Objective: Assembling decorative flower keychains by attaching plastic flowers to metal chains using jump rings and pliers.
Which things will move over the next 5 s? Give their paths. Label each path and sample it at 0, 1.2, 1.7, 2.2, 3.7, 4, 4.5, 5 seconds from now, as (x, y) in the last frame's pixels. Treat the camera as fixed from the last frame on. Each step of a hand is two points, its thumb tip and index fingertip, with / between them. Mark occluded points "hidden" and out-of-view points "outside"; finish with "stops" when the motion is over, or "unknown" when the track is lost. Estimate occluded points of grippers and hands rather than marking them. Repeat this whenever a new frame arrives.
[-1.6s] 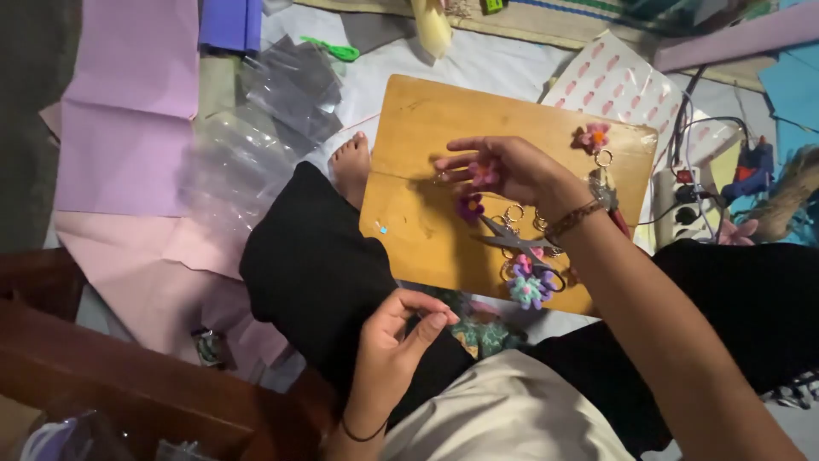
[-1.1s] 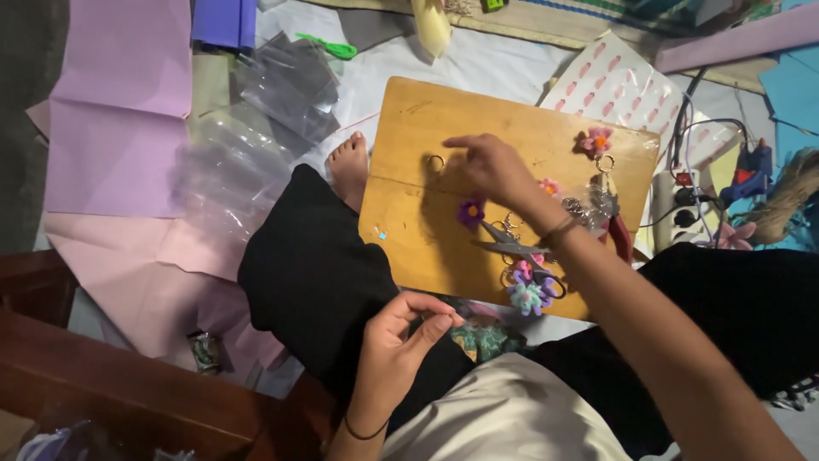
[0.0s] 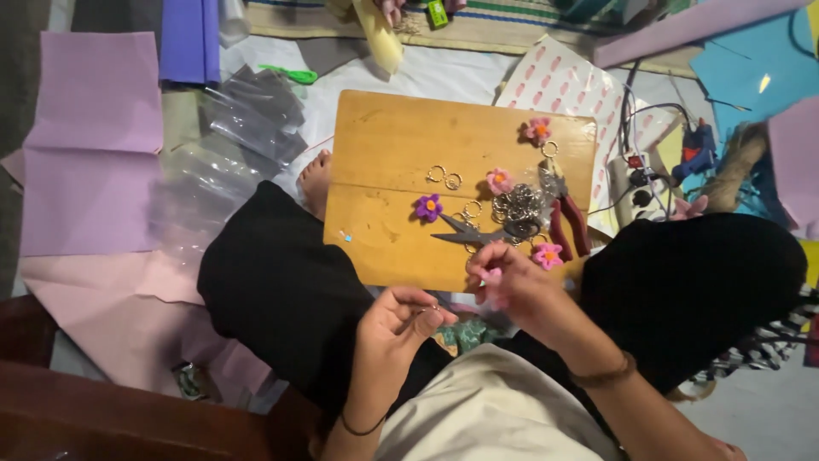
pink flower charm: (493, 284) (584, 352) (593, 391) (581, 392) (585, 397) (571, 394) (601, 401) (607, 421)
metal key ring with chain: (433, 309) (483, 351) (505, 370) (508, 385) (564, 396) (562, 400) (559, 398) hidden
left hand: (437, 317)/(429, 303) (520, 360)/(517, 351) (546, 393)/(536, 378) (557, 412)/(547, 396) (552, 397)/(556, 396) (551, 402)/(552, 392) (546, 404)/(552, 398) (553, 402)/(562, 406)
right hand: (487, 274)/(483, 264) (590, 361)/(570, 326) (600, 398)/(609, 374) (602, 418)/(623, 401) (565, 391)/(562, 387) (583, 383)/(564, 375) (584, 418)/(621, 356) (575, 429)/(633, 390)

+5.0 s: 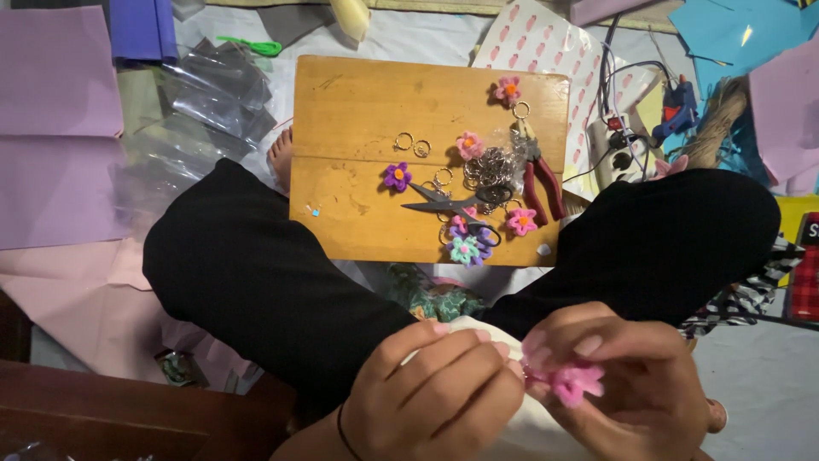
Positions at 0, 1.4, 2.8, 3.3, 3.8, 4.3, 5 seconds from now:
pink flower charm: (568, 382) (559, 395) hidden hidden hidden (553, 344) (553, 342)
metal key ring with chain: hidden hidden hidden (503, 379) (507, 375) (495, 361) (490, 352)
left hand: (511, 365)/(518, 368) (514, 366)/(517, 375) (506, 375)/(513, 350) (499, 394)/(497, 371) (495, 388)/(501, 371) (509, 383)/(513, 362) (501, 367)/(504, 355)
right hand: (538, 392)/(593, 349) (531, 395)/(599, 392) (527, 369)/(530, 364) (521, 392)/(523, 373) (534, 382)/(530, 369) (533, 358)/(535, 362) (547, 362)/(529, 331)

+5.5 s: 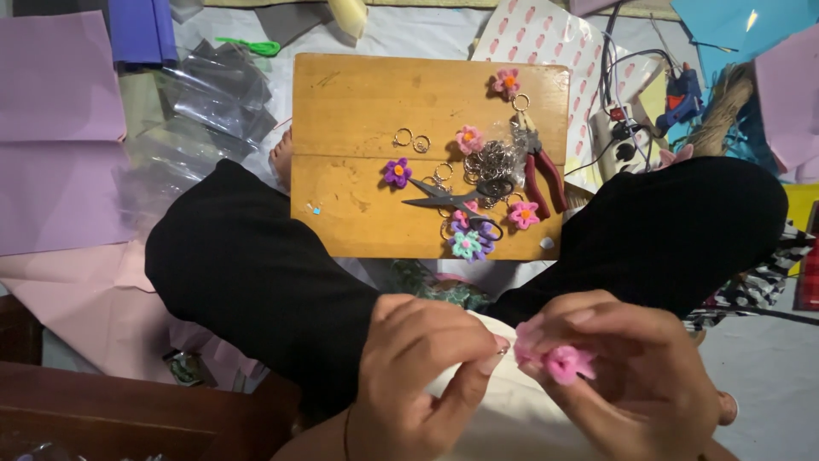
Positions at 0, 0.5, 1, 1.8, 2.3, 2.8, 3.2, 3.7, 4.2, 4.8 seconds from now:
pink flower charm: (558, 359) (538, 359) (537, 358) (527, 361) (520, 370) (505, 266) (453, 222) (433, 220) stops
black-handled scissors: (450, 201) (450, 201) (450, 201) (450, 201) (450, 201) (450, 201) (450, 201) (442, 201) (426, 191) (455, 308)
metal key ring with chain: (502, 347) hidden hidden hidden (485, 336) (483, 343) (453, 334) (403, 293) (387, 270) (409, 317)
left hand: (494, 363)/(494, 353) (496, 357)/(502, 343) (495, 349)/(507, 338) (497, 349)/(502, 341) (494, 359)/(495, 343) (482, 361)/(484, 351) (439, 338)/(440, 326) (397, 304)/(403, 288) (384, 279)/(392, 268) (427, 326)/(434, 312)
right hand: (544, 375)/(586, 317) (538, 378)/(600, 363) (546, 371)/(609, 370) (539, 374)/(629, 351) (529, 384)/(621, 363) (515, 267)/(526, 245) (461, 225)/(465, 208) (467, 217)/(454, 191) (447, 205)/(438, 183) (475, 322)/(444, 269)

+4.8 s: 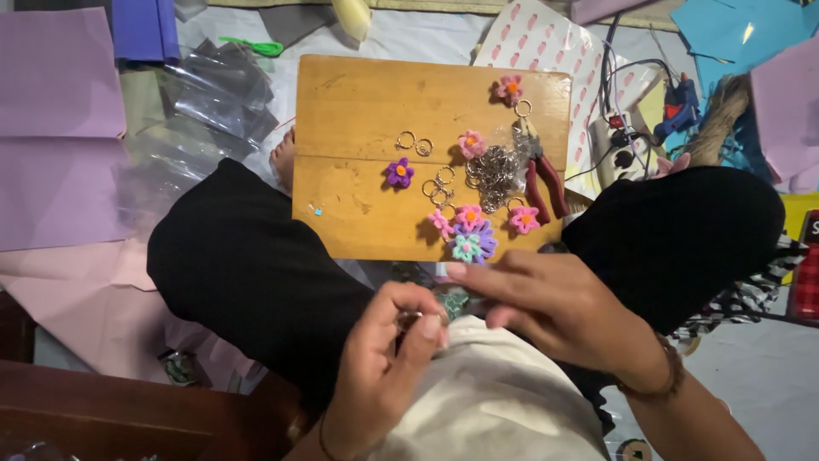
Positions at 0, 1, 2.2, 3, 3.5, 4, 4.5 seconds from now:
black-handled scissors: (493, 307) (556, 330) (581, 348) (592, 357) (619, 356) (627, 362) (650, 351)
metal key ring with chain: (416, 319) (450, 375) (466, 380) (468, 405) (476, 422) (473, 434) (481, 409)
left hand: (433, 328)/(440, 314) (468, 394)/(468, 384) (471, 408)/(475, 383) (486, 435)/(476, 421) (496, 449)/(484, 436) (496, 457)/(486, 451) (500, 441)/(500, 423)
right hand: (482, 324)/(452, 272) (497, 367)/(497, 356) (518, 389)/(489, 366) (528, 395)/(511, 375) (541, 427)/(523, 407) (545, 447)/(533, 416) (561, 429)/(531, 390)

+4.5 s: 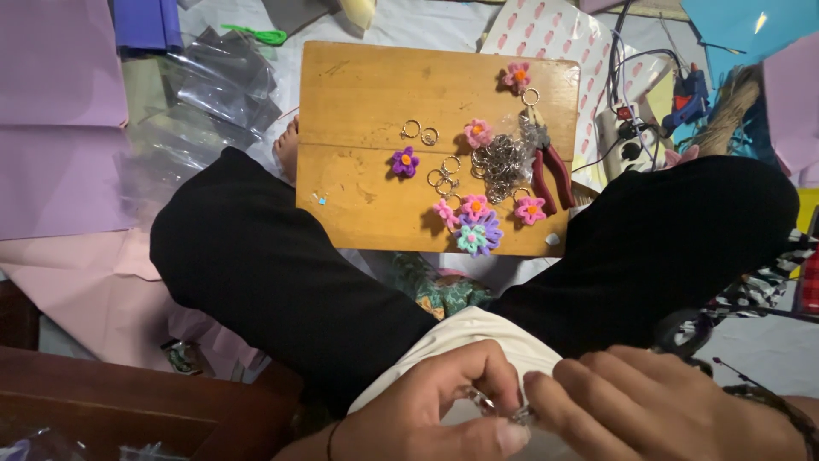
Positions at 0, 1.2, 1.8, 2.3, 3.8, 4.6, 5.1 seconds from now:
black-handled scissors: (665, 343) (678, 348) (696, 346) (685, 347) (689, 337) (680, 337) (688, 340)
metal key ring with chain: (486, 402) (498, 377) (511, 354) (508, 354) (523, 360) (500, 376) (495, 381)
left hand: (506, 434)/(505, 416) (535, 402)/(525, 386) (530, 374)/(532, 368) (518, 375)/(522, 368) (540, 380)/(512, 384) (505, 390)/(495, 400) (505, 392)/(504, 402)
right hand: (566, 422)/(536, 383) (563, 380)/(553, 354) (557, 358)/(557, 335) (552, 363)/(552, 341) (553, 353)/(556, 340) (544, 361)/(541, 346) (553, 368)/(547, 344)

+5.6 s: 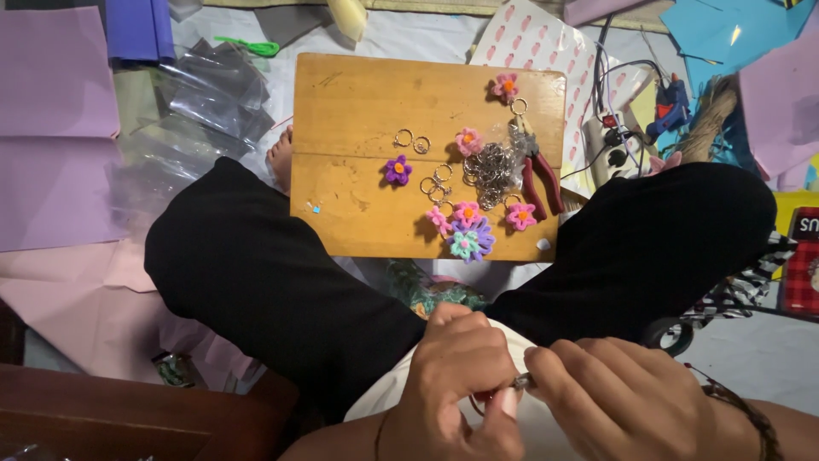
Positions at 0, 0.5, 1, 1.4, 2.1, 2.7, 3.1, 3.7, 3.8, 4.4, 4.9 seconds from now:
black-handled scissors: (662, 338) (661, 348) (661, 359) (619, 359) (558, 358) (553, 387) (552, 386) (547, 383) (545, 384) (545, 387) (547, 403)
metal key ring with chain: (489, 398) (484, 399) (486, 402) (490, 402) (490, 397) (501, 403) (507, 401) (520, 386) (520, 387) (524, 387) (530, 402)
left hand: (503, 398)/(491, 408) (501, 403)/(482, 407) (506, 401)/(481, 408) (501, 404)/(489, 409) (512, 397)/(503, 397) (513, 394)/(506, 397) (513, 392)/(506, 398) (509, 387)/(504, 396) (510, 389)/(505, 396) (518, 392)/(521, 387) (512, 400)/(522, 403)
right hand: (536, 377)/(540, 364) (552, 382)/(539, 368) (557, 388)/(545, 375) (567, 393)/(544, 381) (568, 380)/(545, 339) (566, 406)/(552, 377) (568, 402)/(548, 373) (568, 397)/(544, 374) (567, 398)/(541, 375) (565, 400)/(543, 381) (565, 415)/(556, 414)

